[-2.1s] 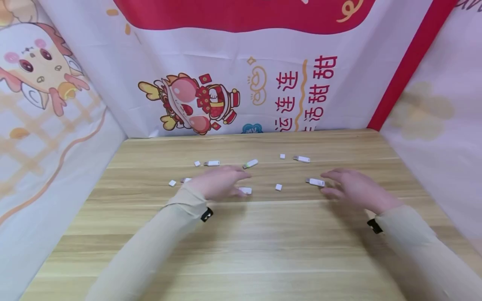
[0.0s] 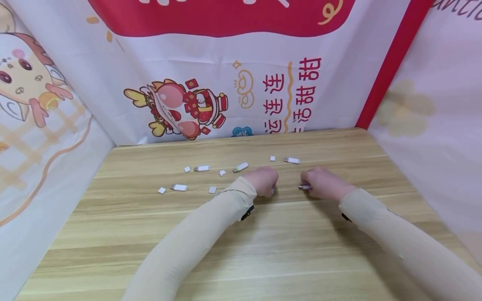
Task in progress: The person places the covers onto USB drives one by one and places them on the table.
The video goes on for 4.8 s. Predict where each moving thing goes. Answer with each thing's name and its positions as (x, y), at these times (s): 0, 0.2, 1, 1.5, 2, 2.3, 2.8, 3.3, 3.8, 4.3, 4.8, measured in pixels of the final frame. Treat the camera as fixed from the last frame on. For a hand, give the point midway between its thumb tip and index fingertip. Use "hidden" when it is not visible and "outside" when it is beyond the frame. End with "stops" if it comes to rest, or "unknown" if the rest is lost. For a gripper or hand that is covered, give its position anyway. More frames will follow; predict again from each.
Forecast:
white USB drive: (306, 187) (307, 188) (298, 192) (277, 209) (261, 220) (257, 219) (253, 220) (252, 213) (253, 211) (255, 212) (257, 206)
small white USB cap: (272, 191) (272, 191) (261, 196) (249, 211) (242, 219) (240, 220) (238, 221) (238, 214) (239, 215) (241, 215) (244, 208)
left hand: (266, 191) (267, 191) (261, 198) (251, 213) (245, 222) (242, 222) (241, 223) (239, 217) (241, 217) (242, 217) (244, 211)
right hand: (302, 189) (303, 190) (290, 195) (268, 212) (253, 223) (249, 223) (243, 224) (243, 217) (245, 212) stops

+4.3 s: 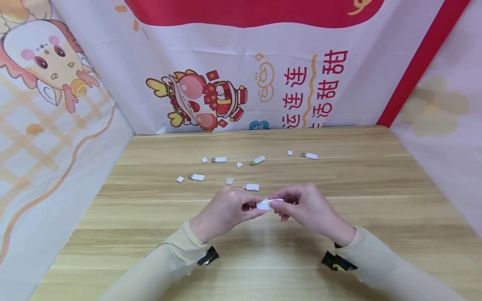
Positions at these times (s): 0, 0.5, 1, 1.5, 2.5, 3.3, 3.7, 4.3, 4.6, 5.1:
white USB drive: (275, 203) (277, 198) (293, 183) (315, 171) (319, 176) stops
small white USB cap: (261, 205) (264, 198) (284, 183) (307, 171) (312, 176) stops
white USB drive: (310, 156) (310, 156) (310, 156) (310, 156) (310, 156) (310, 156) (309, 154) (309, 155) (315, 153) (324, 175)
small white USB cap: (290, 152) (290, 152) (290, 152) (290, 152) (290, 152) (290, 152) (290, 152) (292, 153) (294, 154) (273, 170)
left hand: (263, 207) (264, 201) (282, 187) (302, 175) (309, 177) (287, 151) (286, 152) (290, 155) (291, 157) (272, 174)
right hand: (266, 203) (267, 200) (287, 189) (310, 175) (313, 178) (313, 158) (308, 156) (310, 158) (314, 159) (323, 179)

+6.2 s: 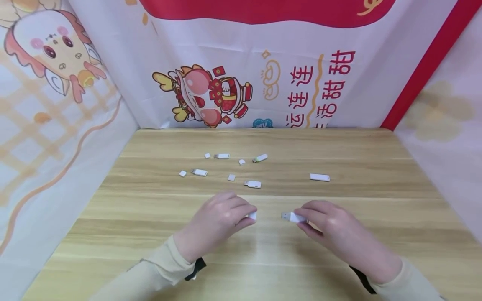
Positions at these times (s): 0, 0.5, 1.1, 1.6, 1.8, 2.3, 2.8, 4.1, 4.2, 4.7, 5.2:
white USB drive: (295, 217) (280, 214) (270, 213) (268, 212) (268, 212) (269, 213) (272, 207) (287, 188) (290, 186) (301, 167) (316, 161)
small white USB cap: (253, 215) (255, 215) (253, 213) (257, 212) (257, 212) (259, 212) (263, 206) (280, 188) (282, 185) (294, 167) (310, 160)
left hand: (252, 217) (255, 216) (253, 214) (256, 212) (257, 212) (256, 215) (260, 208) (278, 189) (279, 187) (290, 171) (305, 163)
right hand: (292, 219) (277, 217) (269, 215) (267, 216) (267, 216) (267, 217) (269, 209) (282, 191) (283, 188) (296, 170) (311, 162)

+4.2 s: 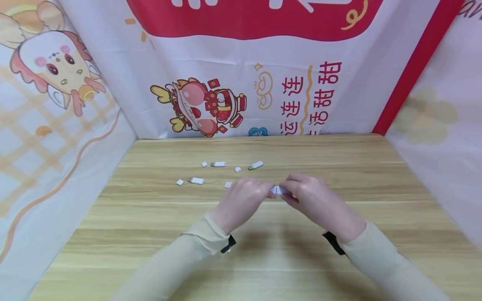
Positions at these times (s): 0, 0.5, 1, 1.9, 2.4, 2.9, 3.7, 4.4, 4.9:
white USB drive: (282, 191) (293, 173) (308, 166) (312, 172) stops
small white USB cap: (274, 190) (287, 173) (303, 166) (308, 172) stops
left hand: (272, 192) (284, 177) (298, 169) (301, 172) (302, 174) (300, 173) (287, 168) (240, 172) (226, 186)
right hand: (276, 194) (289, 176) (304, 168) (309, 174) (309, 174) (310, 175) (302, 164) (275, 169) (258, 184)

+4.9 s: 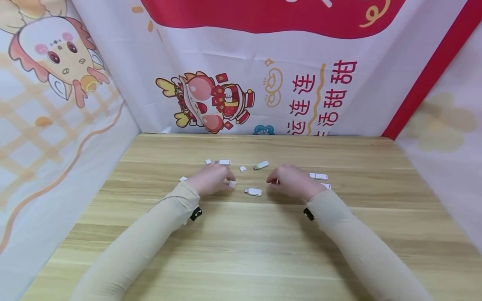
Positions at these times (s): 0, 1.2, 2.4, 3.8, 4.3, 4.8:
white USB drive: (255, 191) (251, 193) (277, 209) (287, 239) (285, 238) (283, 237)
small white USB cap: (232, 184) (233, 185) (244, 207) (267, 238) (269, 238) (272, 238)
left hand: (231, 185) (232, 187) (244, 208) (264, 238) (267, 238) (269, 238)
right hand: (264, 184) (250, 195) (276, 212) (287, 240) stops

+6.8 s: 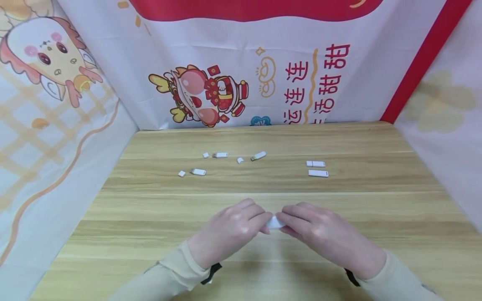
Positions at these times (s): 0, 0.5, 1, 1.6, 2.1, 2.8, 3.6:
white USB drive: (277, 222) (281, 219) (282, 218) (294, 208) (310, 195) (325, 187) (324, 185)
small white USB cap: (270, 222) (275, 219) (277, 219) (286, 209) (303, 195) (319, 186) (320, 185)
left hand: (268, 223) (273, 218) (275, 218) (284, 210) (301, 198) (312, 188) (313, 182)
right hand: (276, 223) (278, 220) (279, 218) (289, 211) (306, 199) (321, 189) (320, 187)

